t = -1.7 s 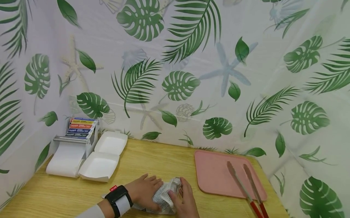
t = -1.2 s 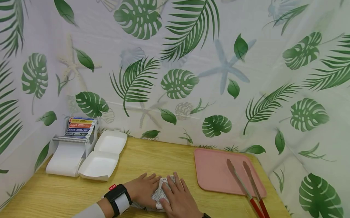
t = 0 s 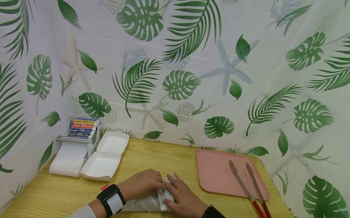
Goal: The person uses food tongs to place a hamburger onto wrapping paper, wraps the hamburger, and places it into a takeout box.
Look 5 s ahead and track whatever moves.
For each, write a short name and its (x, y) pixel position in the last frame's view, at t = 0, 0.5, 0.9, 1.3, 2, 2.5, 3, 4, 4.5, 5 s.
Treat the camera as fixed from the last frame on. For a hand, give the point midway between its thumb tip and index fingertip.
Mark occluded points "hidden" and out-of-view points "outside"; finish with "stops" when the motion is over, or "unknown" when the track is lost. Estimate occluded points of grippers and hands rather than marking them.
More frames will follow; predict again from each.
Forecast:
left hand: (169, 186) (162, 193) (165, 191) (164, 190) (152, 183) (154, 191) (156, 188) (137, 183) (161, 173) (169, 187)

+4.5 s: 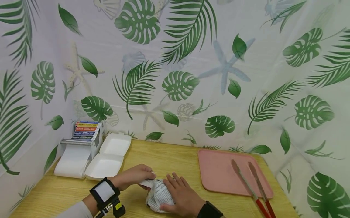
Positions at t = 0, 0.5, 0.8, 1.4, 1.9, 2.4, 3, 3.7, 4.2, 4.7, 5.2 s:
hamburger wrapped in newsprint paper: (161, 196) (163, 195) (163, 194) (163, 195) (165, 197) stops
left hand: (162, 173) (170, 186) (170, 189) (169, 195) (170, 196) (170, 196) (171, 196) (172, 197) (174, 199) (174, 196) (172, 193)
right hand: (168, 184) (167, 187) (168, 185) (170, 182) (176, 173) (180, 174) (182, 173) (194, 175) unknown

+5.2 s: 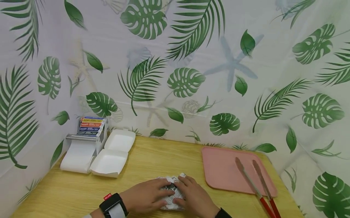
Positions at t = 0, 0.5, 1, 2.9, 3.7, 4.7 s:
blue sticker label: hidden hidden hidden (79, 139) (79, 139) (156, 158)
left hand: (177, 190) (147, 160) (86, 147) (81, 154) (88, 138) (161, 153)

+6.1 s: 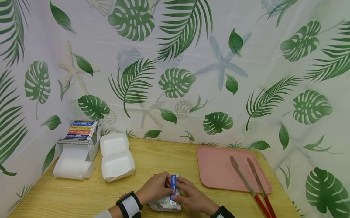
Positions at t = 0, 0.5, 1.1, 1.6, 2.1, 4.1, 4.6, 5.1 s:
hamburger wrapped in newsprint paper: (165, 199) (166, 199) (168, 198) (169, 198) (166, 194) (195, 207) (198, 207) (193, 195)
clamshell takeout box: (116, 156) (116, 156) (116, 156) (116, 156) (115, 154) (153, 193) (156, 181) (156, 181)
blue sticker label: (173, 188) (174, 188) (174, 189) (174, 191) (177, 191) (208, 208) (208, 207) (204, 193)
left hand: (178, 182) (178, 182) (181, 181) (180, 181) (147, 167) (173, 212) (193, 200) (187, 187)
right hand: (177, 181) (180, 179) (179, 179) (179, 180) (178, 184) (210, 196) (214, 190) (207, 178)

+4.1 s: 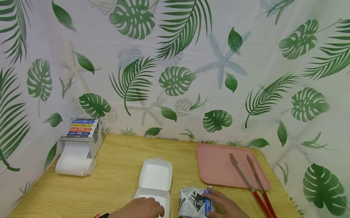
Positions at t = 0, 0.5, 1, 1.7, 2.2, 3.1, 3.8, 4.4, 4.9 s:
hamburger wrapped in newsprint paper: (195, 203) (197, 202) (192, 191) (158, 196) (158, 199) stops
clamshell takeout box: (154, 188) (157, 177) (157, 177) (157, 177) (157, 177) (156, 179) (156, 181) stops
blue sticker label: (208, 203) (207, 202) (204, 188) (169, 193) (168, 194) (168, 196) (168, 199) stops
left hand: (173, 208) (193, 196) (187, 183) (157, 187) (154, 190) (155, 196) (157, 195) (155, 199) (155, 201)
right hand: (209, 193) (213, 186) (206, 175) (178, 179) (179, 187) (175, 191) (174, 194) stops

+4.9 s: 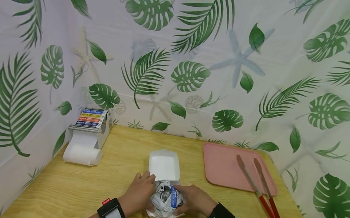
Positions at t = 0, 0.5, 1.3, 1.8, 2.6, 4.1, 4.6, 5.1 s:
hamburger wrapped in newsprint paper: (165, 197) (165, 199) (164, 199) (164, 201) (166, 208) (166, 208) hidden hidden
clamshell takeout box: (165, 178) (164, 176) (167, 176) (167, 178) (166, 177) (168, 194) (166, 199) (166, 198)
blue sticker label: (173, 197) (173, 199) (175, 200) (175, 203) (176, 205) (176, 205) hidden hidden
left hand: (160, 197) (161, 195) (158, 193) (160, 197) (156, 175) (164, 185) (164, 198) (166, 193)
right hand: (179, 192) (182, 190) (181, 194) (179, 197) (188, 180) (185, 185) (185, 193) (184, 191)

